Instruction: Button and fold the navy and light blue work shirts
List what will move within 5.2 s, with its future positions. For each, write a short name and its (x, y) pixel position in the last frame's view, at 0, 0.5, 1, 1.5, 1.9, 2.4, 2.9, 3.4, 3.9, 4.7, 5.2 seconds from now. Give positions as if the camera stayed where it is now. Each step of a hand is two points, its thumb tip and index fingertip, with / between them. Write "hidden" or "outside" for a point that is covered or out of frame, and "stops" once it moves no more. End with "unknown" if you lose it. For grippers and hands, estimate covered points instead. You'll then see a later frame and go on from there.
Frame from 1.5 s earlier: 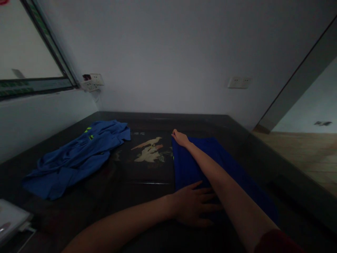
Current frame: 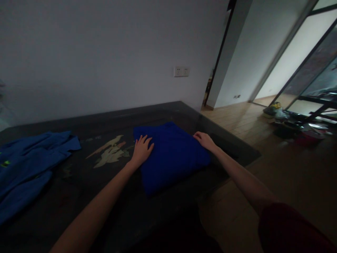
left hand: (154, 144)/(152, 138) (168, 173)/(171, 161) stops
right hand: (195, 136)/(195, 138) (206, 160)/(208, 155) (208, 157)/(215, 159) (208, 154)/(210, 154) (212, 154)/(212, 158) (210, 161)/(214, 160) (212, 163)/(214, 163) (206, 146)/(201, 142) (192, 159)/(190, 146) (207, 152)/(206, 151) (207, 155)/(204, 155)

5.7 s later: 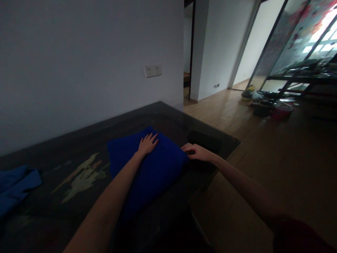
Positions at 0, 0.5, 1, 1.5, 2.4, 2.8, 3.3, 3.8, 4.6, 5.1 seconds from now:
right hand: (185, 159)/(181, 157) (187, 158)/(182, 155) (190, 161)/(185, 153) (165, 159)/(162, 154) (148, 142)/(147, 137) (140, 138)/(141, 134) (140, 131)/(140, 126) (144, 138)/(145, 133) (173, 147)/(177, 143) (174, 150)/(179, 145)

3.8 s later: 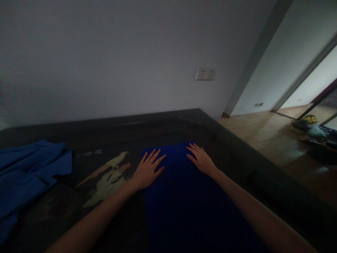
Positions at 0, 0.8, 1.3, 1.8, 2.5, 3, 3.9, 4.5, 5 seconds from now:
navy blue work shirt: (187, 197) (187, 197) (187, 197) (188, 199) (194, 191) (211, 152) (221, 146) stops
left hand: (164, 168)/(166, 156) (141, 151)/(142, 146) (142, 152)/(142, 148) (151, 155)/(150, 148) (156, 152)/(154, 144) (178, 130)/(176, 125) (207, 143)/(205, 136) (206, 147)/(200, 138) (205, 147)/(197, 138)
right hand: (187, 156)/(186, 148) (240, 195)/(236, 184) (244, 204)/(240, 189) (242, 220)/(229, 205) (244, 198)/(228, 174) (246, 150)/(237, 140) (236, 143)/(237, 135) (231, 147)/(232, 141) (232, 147)/(233, 141)

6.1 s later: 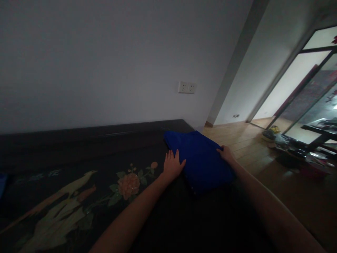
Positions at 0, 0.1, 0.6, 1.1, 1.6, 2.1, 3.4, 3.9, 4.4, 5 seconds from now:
light blue work shirt with neon stripes: (3, 184) (3, 184) (3, 184) (3, 184) (3, 184) (3, 184) (3, 184) outside outside outside
left hand: (185, 159)/(177, 150) (186, 159)/(177, 150) (210, 190)/(211, 174) (211, 201)/(213, 180) (183, 173)/(189, 166) (195, 208)/(199, 197) unknown
right hand: (217, 149)/(218, 149) (217, 149)/(219, 149) (206, 152)/(207, 146) (207, 155)/(207, 149) (216, 159)/(216, 153) (223, 162)/(223, 155) outside outside (7, 233)/(3, 233) (104, 252)/(106, 230)

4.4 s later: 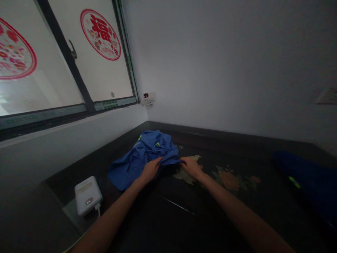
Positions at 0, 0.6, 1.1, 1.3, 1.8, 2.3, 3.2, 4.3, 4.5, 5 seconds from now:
light blue work shirt with neon stripes: (146, 155) (179, 174) (211, 181) (207, 182) (207, 178) (228, 173) (223, 216) (204, 221) (204, 220) (211, 216)
left hand: (159, 163)/(165, 157) (216, 205)/(230, 203) (243, 220)/(253, 205) (195, 193)/(194, 185) (179, 202)/(186, 191) (180, 158)/(181, 155) (185, 165)/(186, 164) (206, 192)/(195, 187) (196, 189)/(194, 189) (166, 140)/(167, 142)
right hand: (180, 163)/(178, 162) (242, 201)/(235, 193) (248, 186)/(245, 185) (237, 191)/(234, 184) (245, 182)/(240, 179) (291, 169)/(285, 163) (255, 206)/(247, 194) outside outside (233, 160)/(225, 158)

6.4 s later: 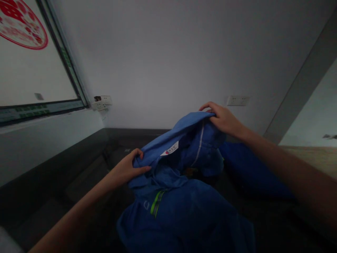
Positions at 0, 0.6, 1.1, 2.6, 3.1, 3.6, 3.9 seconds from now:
light blue work shirt with neon stripes: (182, 186) (183, 188) (176, 179) hidden hidden (199, 140) (205, 136)
left hand: (149, 168)/(142, 160) (137, 165)/(143, 155) (144, 129)/(143, 115) unknown
right hand: (208, 118)/(199, 112) (218, 119)/(203, 113) (247, 100)/(240, 101) unknown

